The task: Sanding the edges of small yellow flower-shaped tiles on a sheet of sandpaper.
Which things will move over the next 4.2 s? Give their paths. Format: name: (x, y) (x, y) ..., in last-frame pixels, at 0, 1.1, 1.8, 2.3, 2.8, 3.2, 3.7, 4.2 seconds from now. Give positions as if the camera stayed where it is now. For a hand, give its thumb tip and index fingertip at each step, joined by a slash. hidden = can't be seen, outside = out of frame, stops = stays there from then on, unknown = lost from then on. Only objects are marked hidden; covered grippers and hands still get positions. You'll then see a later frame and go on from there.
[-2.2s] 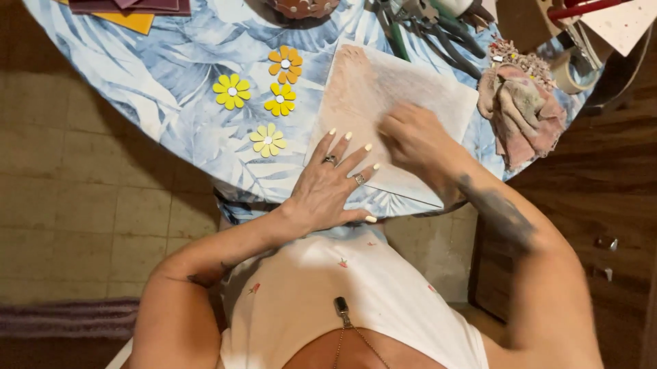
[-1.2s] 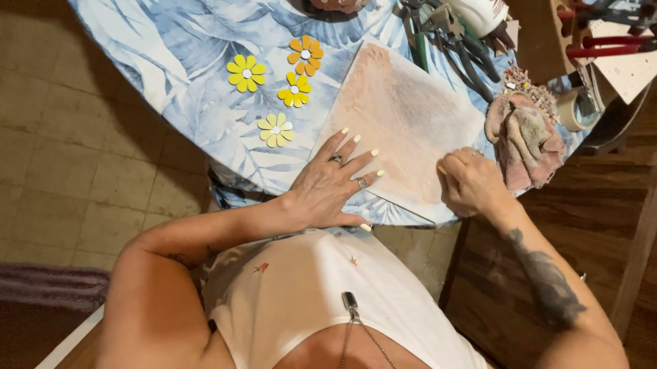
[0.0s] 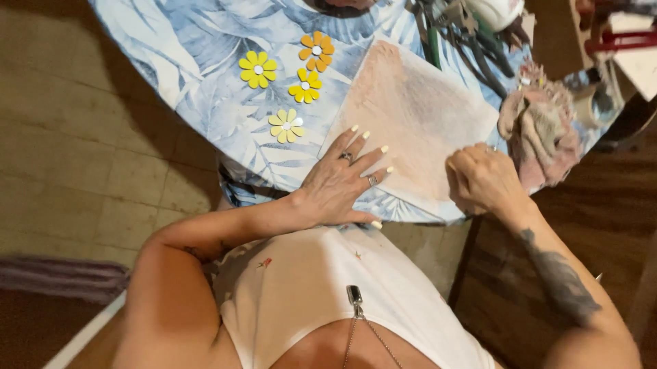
left hand: (379, 223)/(385, 172) (405, 175)/(419, 156) (407, 174)/(415, 158) (383, 201)/(393, 160) (384, 203)/(393, 160) (411, 165)/(420, 137) (414, 161)/(420, 147) (385, 195)/(390, 155)
right hand: (456, 165)/(458, 169) (427, 150)/(420, 170) (419, 161)/(417, 177) (397, 139)/(399, 142) (424, 160)/(427, 157) (422, 148)/(424, 164) (427, 149)/(423, 171) (413, 162)/(416, 163)

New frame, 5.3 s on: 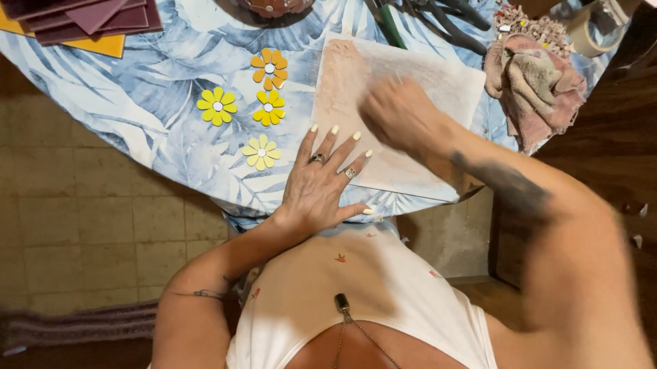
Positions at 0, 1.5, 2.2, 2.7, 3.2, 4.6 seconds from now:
left hand: (371, 209)/(369, 154) (375, 199)/(370, 161) (371, 209)/(370, 162) (373, 215)/(366, 163) (391, 176)/(391, 144) (377, 203)/(375, 160)
right hand: (361, 114)/(372, 110) (425, 159)/(427, 161) (440, 170)/(446, 171) (368, 127)/(377, 124) (406, 156)/(409, 167) (368, 111)/(373, 114)

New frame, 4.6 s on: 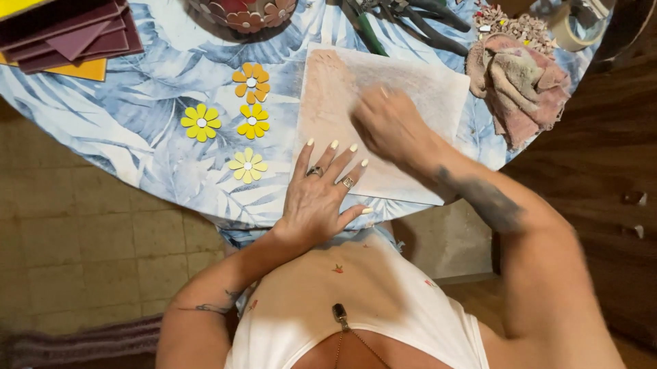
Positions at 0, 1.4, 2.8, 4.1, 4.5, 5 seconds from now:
small yellow petal-shaped tile: hidden (381, 153) hidden (363, 166) (321, 177) (231, 151)
left hand: (369, 207)/(364, 164) (371, 171)/(380, 142) (369, 203)/(367, 158) (360, 178)/(371, 152) (310, 185)/(312, 177) (224, 156)/(221, 151)
right hand: (355, 115)/(360, 118) (385, 151)/(384, 167) (434, 169)/(432, 162) (371, 165)/(362, 180) (326, 177)/(327, 176) (249, 143)/(247, 144)

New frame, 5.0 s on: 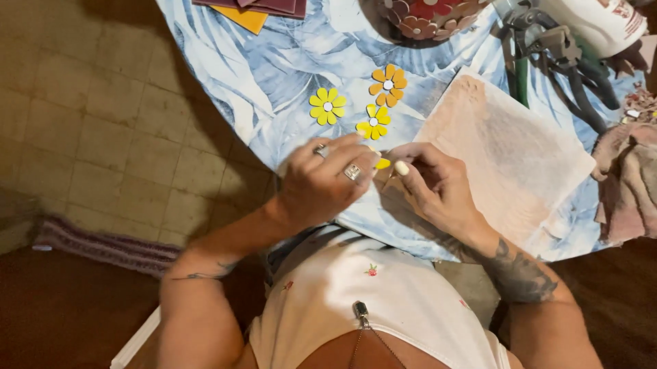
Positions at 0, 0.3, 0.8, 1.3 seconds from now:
small yellow petal-shaped tile: (383, 163) (356, 110) (362, 108) (364, 108)
left hand: (374, 165)/(372, 158) (344, 110)/(344, 103) (351, 101)/(344, 100) (357, 98)/(351, 96)
right hand: (396, 159)/(391, 158) (435, 183)/(430, 173) (443, 177)/(440, 168) (452, 173)/(449, 166)

